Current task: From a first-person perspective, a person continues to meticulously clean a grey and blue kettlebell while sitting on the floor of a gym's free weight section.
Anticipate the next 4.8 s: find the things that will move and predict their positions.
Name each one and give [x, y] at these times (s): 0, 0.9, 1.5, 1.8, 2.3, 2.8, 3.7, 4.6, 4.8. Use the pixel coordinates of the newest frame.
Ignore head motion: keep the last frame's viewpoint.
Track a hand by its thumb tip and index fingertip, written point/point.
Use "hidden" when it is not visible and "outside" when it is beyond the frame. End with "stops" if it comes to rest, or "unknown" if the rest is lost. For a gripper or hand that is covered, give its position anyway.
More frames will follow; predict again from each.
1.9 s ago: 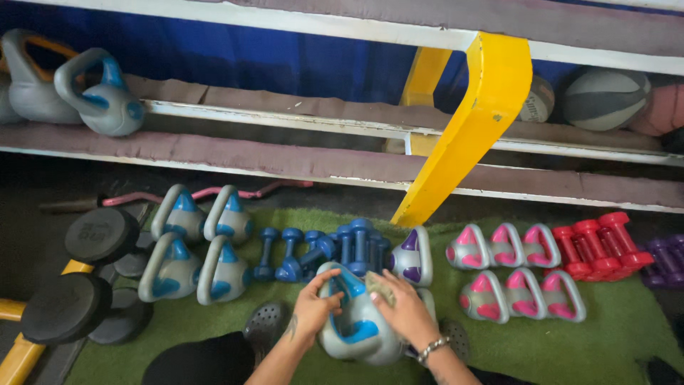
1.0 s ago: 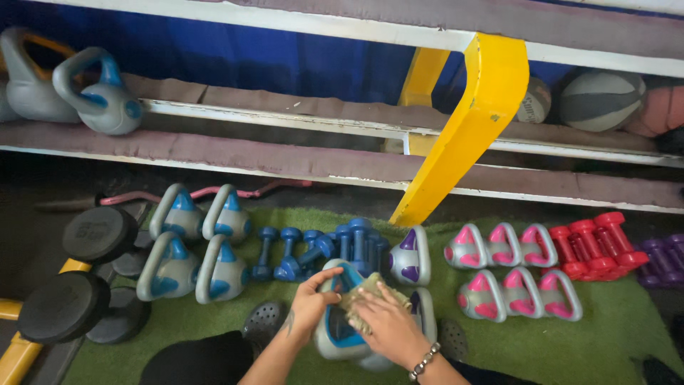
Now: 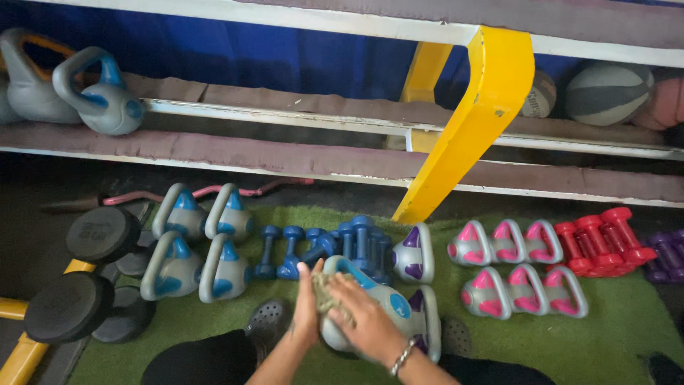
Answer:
grey and blue kettlebell: [369, 305] [363, 331] [370, 324] [372, 329] [377, 326] [366, 298] [362, 300] [362, 314] [366, 319]
olive green cleaning cloth: [330, 296] [347, 270] [419, 319] [399, 278] [401, 291] [412, 288] [396, 252] [326, 240] [365, 264]
left hand: [301, 264]/[325, 257] [349, 319]/[349, 271] [347, 308]/[342, 266] [360, 322]/[354, 270] [379, 306]/[380, 312] [400, 304]/[388, 303] [391, 308]/[382, 300] [333, 255]/[325, 242] [356, 289]/[365, 254]
right hand: [329, 313]/[326, 284] [356, 285]/[344, 262] [398, 294]/[403, 295] [391, 271]/[391, 269] [412, 286]/[406, 282] [419, 268]/[413, 269] [409, 237]/[407, 234] [393, 266]/[389, 251] [389, 277]/[386, 262]

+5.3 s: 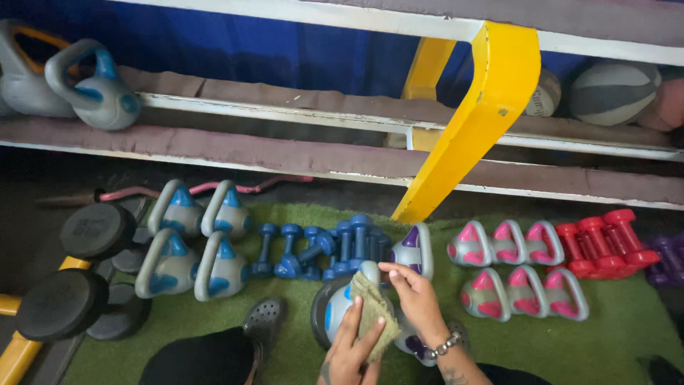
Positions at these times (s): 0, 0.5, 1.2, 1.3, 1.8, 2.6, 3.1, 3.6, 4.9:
grey and blue kettlebell: [353, 307] [368, 321] [361, 322] [362, 322] [365, 320] [361, 322] [365, 313] [390, 291] [353, 316]
olive green cleaning cloth: [374, 312] [377, 274] [347, 276] [344, 280] [341, 297] [343, 298] [342, 281] [357, 293] [324, 290]
left hand: [370, 351]/[382, 320] [382, 296]/[386, 267] [349, 283]/[349, 276] [349, 289]/[339, 278] [368, 343]/[377, 333] [347, 311]/[342, 284] [336, 285]/[340, 283] [374, 325]/[371, 293] [322, 292]/[324, 305]
right hand: [391, 271]/[380, 266] [399, 267]/[387, 265] [375, 281]/[374, 267] [374, 280]/[374, 266] [376, 280]/[374, 266] [354, 305]/[377, 267] [369, 300]/[373, 291] [424, 262]/[428, 265] [342, 314]/[346, 289]

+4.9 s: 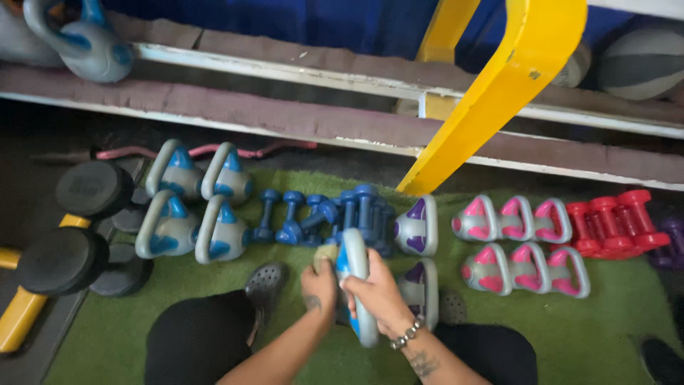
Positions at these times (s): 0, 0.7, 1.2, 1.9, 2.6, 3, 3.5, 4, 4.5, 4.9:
grey and blue kettlebell: [356, 284] [381, 274] [379, 274] [381, 281] [368, 275] [366, 276] [383, 276] [378, 284] [377, 282] [382, 276]
olive green cleaning cloth: [325, 257] [350, 252] [358, 270] [373, 267] [366, 273] [371, 264] [373, 266] [379, 246] [374, 242] [363, 270]
left hand: [323, 259]/[324, 272] [375, 275]/[371, 246] [384, 290]/[377, 250] [375, 279]/[369, 262] [405, 318]/[396, 301] [411, 303]/[403, 295] [402, 296]/[400, 273] [376, 245]/[372, 235] [385, 264]/[367, 248] [386, 287]/[364, 242]
right hand: [345, 282]/[350, 257] [407, 263]/[415, 253] [399, 260]/[414, 244] [407, 267]/[412, 257] [398, 252]/[412, 251] [401, 246]/[412, 248] [412, 245]/[413, 257] [410, 250]/[416, 250] [408, 247]/[421, 249] [402, 244]/[411, 250]

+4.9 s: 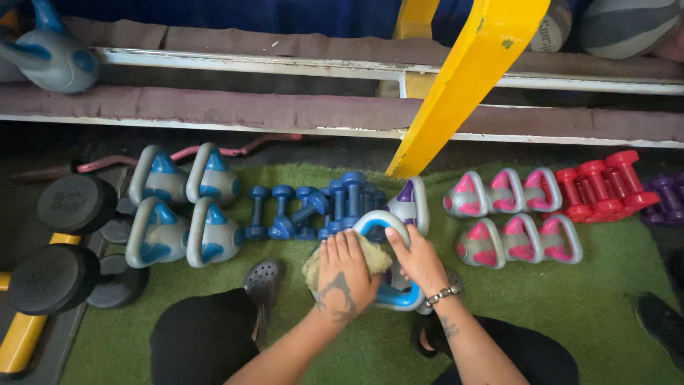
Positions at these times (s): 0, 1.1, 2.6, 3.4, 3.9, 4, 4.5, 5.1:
grey and blue kettlebell: [372, 264] [366, 271] [359, 265] [357, 264] [358, 263] [358, 263] [359, 261] [368, 266]
olive green cleaning cloth: [353, 260] [358, 233] [349, 300] [350, 296] [351, 294] [351, 294] [373, 290] [346, 257]
left hand: [377, 274]/[350, 233] [368, 250]/[361, 229] [385, 326]/[398, 298] [401, 309]/[403, 286] [399, 300]/[397, 295] [398, 302]/[396, 293] [380, 293]/[394, 278] [384, 281]/[346, 237]

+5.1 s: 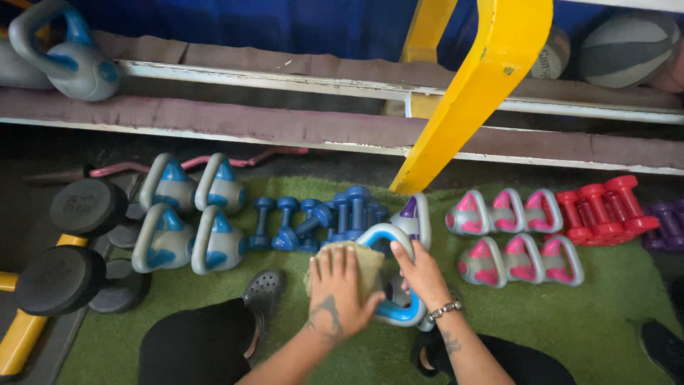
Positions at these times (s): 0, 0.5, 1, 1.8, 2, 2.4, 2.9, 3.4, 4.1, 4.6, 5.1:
grey and blue kettlebell: [372, 277] [370, 275] [366, 291] [381, 272] [379, 271] [375, 281] [367, 288] [369, 286] [356, 301] [360, 271] [361, 260]
olive green cleaning cloth: [351, 267] [353, 271] [347, 239] [355, 265] [367, 275] [361, 240] [354, 238] [352, 254] [358, 250] [347, 256] [324, 269]
left hand: [387, 293]/[351, 247] [381, 307]/[363, 266] [342, 241]/[335, 247] [378, 314]/[375, 274] [386, 320]/[382, 282] [366, 258]/[350, 233] [350, 247]/[348, 250] [377, 275]/[368, 232] [366, 271]/[365, 248] [348, 270]/[361, 250] [353, 293]/[360, 261]
right hand: [394, 244]/[397, 255] [398, 238]/[402, 253] [389, 272]/[397, 260] [406, 255]/[412, 262] [410, 257]/[415, 265] [403, 269]/[411, 264] [397, 265]/[410, 245] [396, 266]/[399, 255] [382, 278]/[388, 265] [372, 284]/[373, 260] [378, 289]/[361, 244]

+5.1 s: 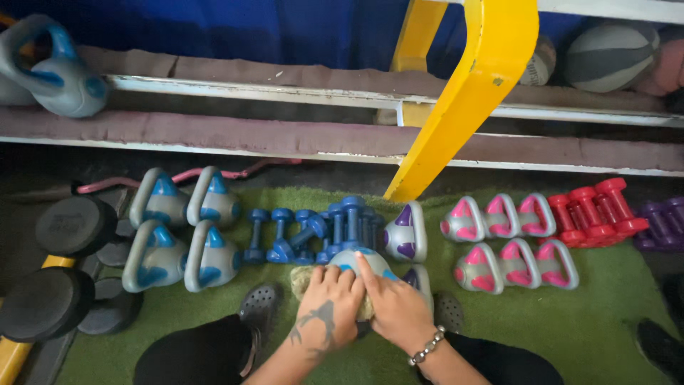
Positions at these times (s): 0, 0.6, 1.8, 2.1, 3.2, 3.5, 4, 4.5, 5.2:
grey and blue kettlebell: [358, 274] [353, 284] [359, 296] [350, 300] [346, 303] [356, 292] [360, 293] [358, 299] [343, 293]
olive green cleaning cloth: [321, 284] [321, 268] [351, 282] [329, 265] [355, 284] [393, 282] [401, 289] [404, 310] [391, 294]
left hand: [351, 308]/[357, 275] [333, 281]/[339, 256] [376, 317]/[369, 257] [376, 334]/[379, 274] [352, 314]/[348, 247] [349, 289]/[347, 270] [342, 286]/[346, 271] [338, 287]/[326, 240] [354, 278]/[341, 264]
right hand: [376, 303]/[358, 257] [370, 289]/[354, 244] [368, 330]/[374, 231] [350, 324]/[352, 242] [355, 311]/[355, 261] [371, 295]/[397, 261] [418, 277]/[394, 258] [387, 289]/[381, 291] [419, 265]/[395, 254]

